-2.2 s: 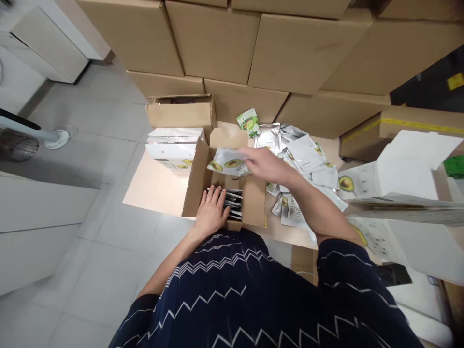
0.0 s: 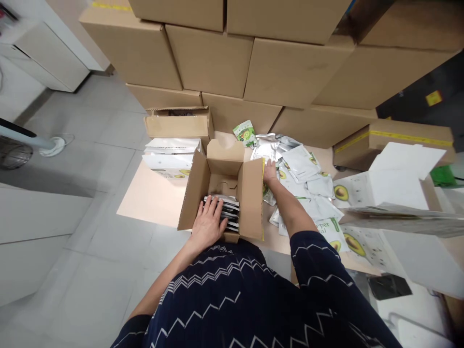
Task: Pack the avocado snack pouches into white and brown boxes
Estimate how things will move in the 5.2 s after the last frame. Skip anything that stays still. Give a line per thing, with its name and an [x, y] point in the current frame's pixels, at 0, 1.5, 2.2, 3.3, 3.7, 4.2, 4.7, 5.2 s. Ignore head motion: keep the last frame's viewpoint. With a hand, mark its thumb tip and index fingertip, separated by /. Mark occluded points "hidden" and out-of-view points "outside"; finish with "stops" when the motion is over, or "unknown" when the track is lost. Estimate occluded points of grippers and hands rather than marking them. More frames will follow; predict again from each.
silver-backed snack pouch: [264, 153] [221, 191] [221, 195] hidden hidden hidden hidden hidden
silver-backed snack pouch: hidden [263, 148] [263, 148] [270, 143] [240, 155] [221, 190] stops
right hand: [260, 171]/[259, 163] [222, 189]/[220, 189] [221, 196]/[219, 196] [284, 146]/[280, 139] [268, 152]/[255, 144] [225, 188]/[221, 189] [224, 194]/[222, 194] [292, 163]/[304, 153]

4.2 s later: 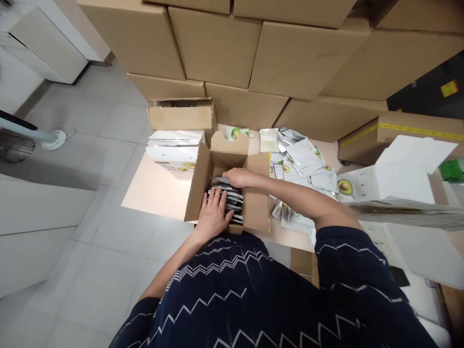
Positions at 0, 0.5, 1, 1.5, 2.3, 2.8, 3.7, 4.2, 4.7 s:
white avocado snack pouch: [305, 157] [305, 157] [301, 152] [299, 157] [229, 165] [223, 182] [222, 176] [224, 176] hidden
left hand: [231, 210]/[225, 191] [232, 207]/[224, 187] [232, 207]/[226, 188] [231, 207]/[225, 189] [233, 207]/[225, 189] [233, 208]/[225, 191] [233, 207]/[229, 192] [232, 187]/[225, 178] [233, 189]/[224, 179]
right hand: [229, 181]/[224, 182] [227, 187]/[225, 187] [297, 156]/[309, 147] [297, 170]/[300, 163] [243, 163]/[236, 165] [213, 176]/[213, 172] [232, 176]/[226, 176] [230, 180]/[226, 176] [282, 147]/[285, 143]

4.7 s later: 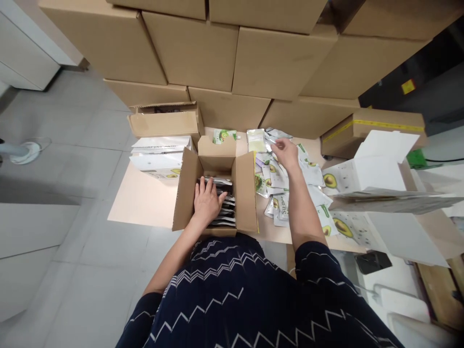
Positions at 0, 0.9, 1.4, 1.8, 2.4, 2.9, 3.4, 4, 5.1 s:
white avocado snack pouch: [280, 153] [239, 169] [216, 179] [216, 178] [217, 177] [218, 173] [218, 173] [218, 173] hidden
pale green spouted pouch: [255, 140] [255, 140] [255, 140] [255, 140] [255, 140] [255, 140] [255, 140] [254, 136] [216, 174]

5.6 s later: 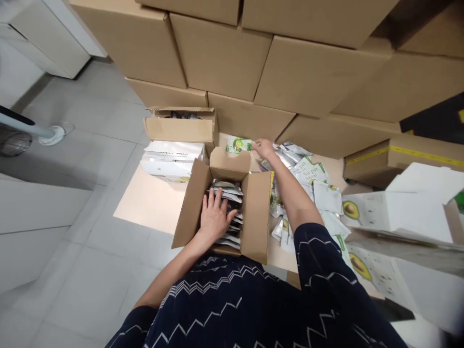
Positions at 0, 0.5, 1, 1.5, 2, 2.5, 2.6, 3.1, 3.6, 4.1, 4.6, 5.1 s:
green avocado spouted pouch: [240, 145] [247, 148] [271, 157] [227, 192] [227, 193] [228, 188] [230, 191] [234, 210] stops
white avocado snack pouch: hidden hidden hidden [303, 198] [303, 198] [303, 198] [303, 198] [303, 198] [301, 199] [315, 186] [226, 185] [226, 183]

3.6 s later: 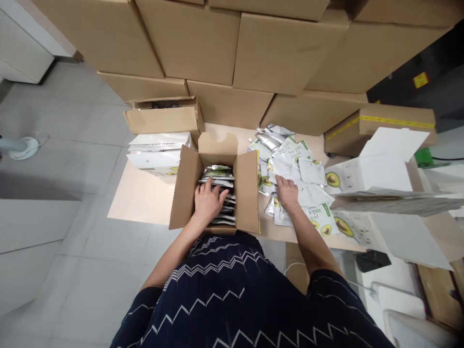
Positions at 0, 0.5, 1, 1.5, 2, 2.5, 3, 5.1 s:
white avocado snack pouch: [284, 172] [282, 139] [213, 165] [214, 168] [214, 170] stops
white avocado snack pouch: hidden [279, 177] [279, 177] [279, 177] [279, 177] [279, 177] [276, 178] [216, 167]
left hand: [226, 191]/[219, 187] [226, 192]/[220, 189] [226, 193]/[220, 189] [227, 193]/[219, 190] [227, 193]/[220, 192] [226, 192]/[221, 192] [227, 193]/[222, 193] [223, 203]/[220, 198]
right hand: [279, 185]/[278, 176] [303, 147]/[294, 138] [222, 163]/[218, 163] [224, 167]/[223, 168] [223, 171]/[221, 170] [257, 142]/[251, 136] [275, 190]/[271, 177] [225, 155]/[221, 153]

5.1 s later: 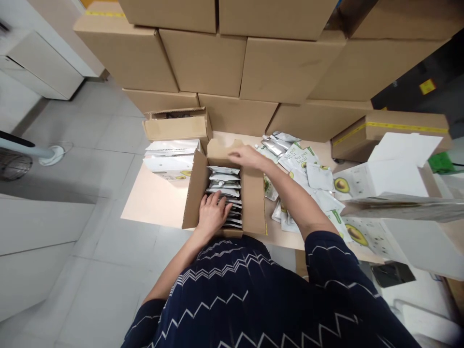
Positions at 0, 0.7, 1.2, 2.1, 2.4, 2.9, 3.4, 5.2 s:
brown cardboard box with yellow tape: [224, 194] [225, 196] [230, 189] [227, 196] [227, 195] [222, 189] [224, 192] [162, 187]
left hand: [230, 205]/[227, 200] [202, 221]/[202, 212] [204, 197]/[208, 194] [203, 220]/[195, 205] [213, 229]/[212, 211] [209, 224]/[210, 215] [205, 208]/[176, 184] [151, 217]/[137, 188]
right hand: [232, 158]/[229, 157] [251, 166]/[248, 158] [263, 167]/[261, 158] [262, 184]/[252, 177] [259, 187]/[247, 182] [264, 190]/[254, 185] [249, 180]/[249, 152] [261, 189]/[262, 176]

